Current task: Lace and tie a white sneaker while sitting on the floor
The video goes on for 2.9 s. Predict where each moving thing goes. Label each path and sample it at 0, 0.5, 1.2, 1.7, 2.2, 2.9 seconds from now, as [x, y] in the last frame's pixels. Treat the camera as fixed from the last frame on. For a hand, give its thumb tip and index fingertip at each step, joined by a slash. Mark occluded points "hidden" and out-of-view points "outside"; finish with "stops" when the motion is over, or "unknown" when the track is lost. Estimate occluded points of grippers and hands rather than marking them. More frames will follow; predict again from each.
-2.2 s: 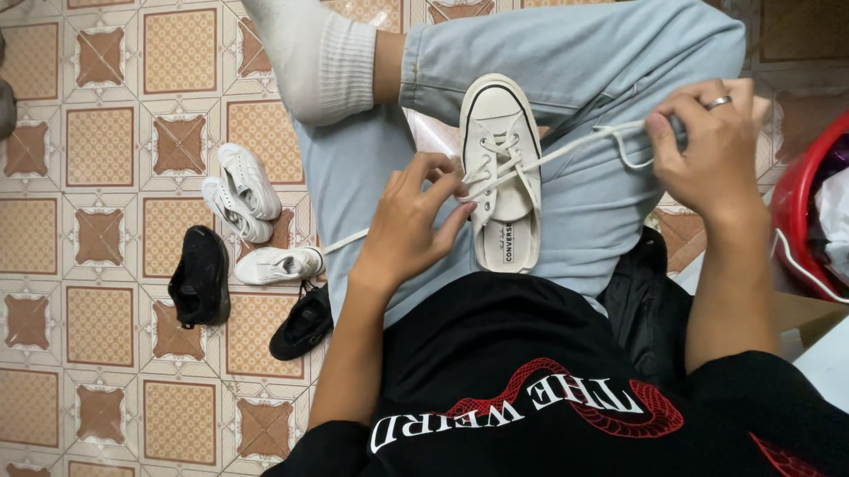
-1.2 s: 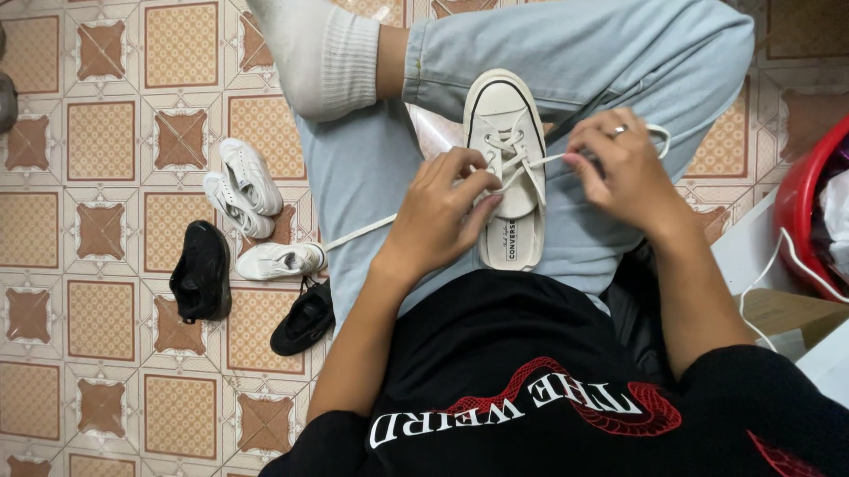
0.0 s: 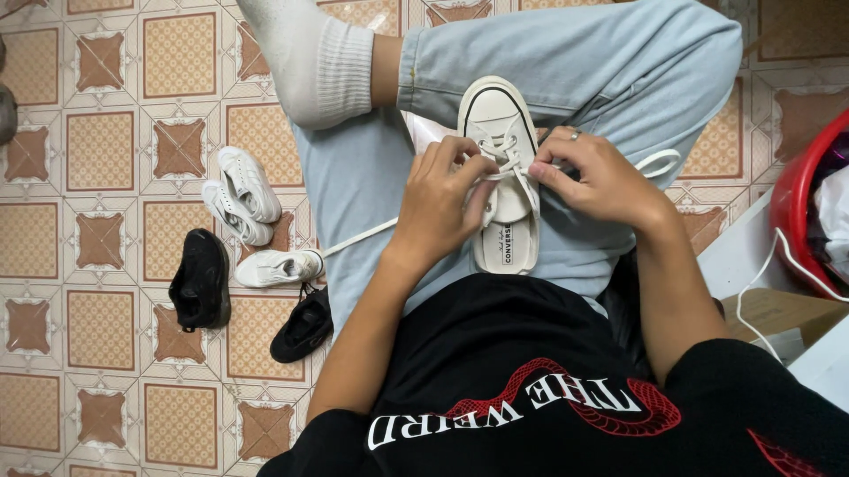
left hand: [491, 179]/[493, 173] [495, 171]/[497, 162] [479, 187]/[469, 197] [476, 190]/[468, 198] [470, 198]/[464, 204] [458, 213]/[456, 219]
right hand: [533, 170]/[550, 177] [555, 173]/[572, 180] [540, 176]/[550, 179] [519, 178]/[528, 172] [527, 181]/[540, 185] [536, 193]/[551, 195]

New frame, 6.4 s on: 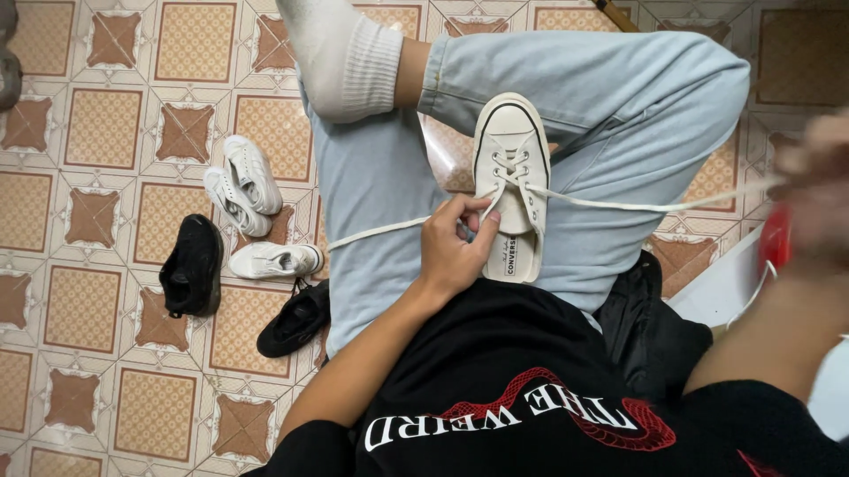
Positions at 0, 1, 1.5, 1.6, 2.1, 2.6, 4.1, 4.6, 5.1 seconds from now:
white shoelace: [511, 184] [502, 191] [500, 192] [499, 193] [488, 195] [482, 197] [486, 198] [493, 198] [508, 199]
left hand: [493, 218]/[490, 209] [496, 217]/[490, 206] [489, 201]/[493, 194] [491, 200]/[492, 197] [456, 191]/[460, 191] [428, 184]/[431, 169] [431, 189]/[423, 200] [393, 202]/[390, 215] [494, 216]/[491, 198]
right hand: [848, 149]/[832, 147] [495, 199]/[502, 204] [494, 202]/[502, 204] [497, 204]/[504, 205] [501, 202]/[508, 206] [505, 201]/[512, 207] [524, 200]/[532, 209] [562, 181]/[566, 199] [569, 183]/[571, 202]

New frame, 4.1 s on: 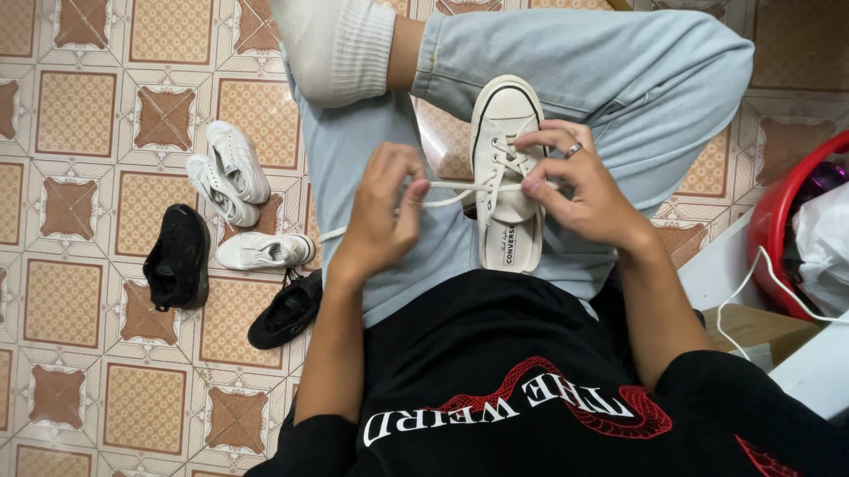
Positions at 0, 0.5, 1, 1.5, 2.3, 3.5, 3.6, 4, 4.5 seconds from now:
white shoelace: [484, 186] [490, 186] [506, 186] [508, 184] [501, 184] [488, 197] [486, 197] [479, 194] [499, 180]
left hand: [427, 178]/[419, 190] [387, 192]/[384, 205] [492, 204]/[489, 185] [491, 190]/[474, 196] [474, 225]/[459, 233] [404, 309]/[404, 318] [388, 306]/[391, 316] [391, 202]/[389, 179] [482, 198]/[465, 198]
right hand: [522, 187]/[530, 196] [561, 166]/[565, 185] [569, 169]/[570, 187] [590, 164]/[587, 187] [561, 197]/[578, 190] [533, 211]/[526, 184] [534, 211]/[529, 183] [520, 207]/[532, 186] [520, 205]/[527, 190]

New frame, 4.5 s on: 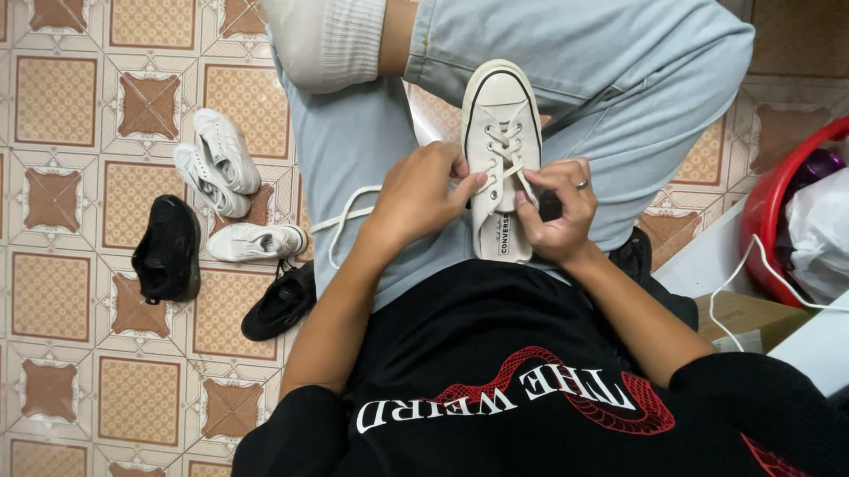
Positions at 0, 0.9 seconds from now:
white shoelace: [495, 164] [479, 176]
left hand: [477, 183]/[460, 184] [404, 223]/[402, 234]

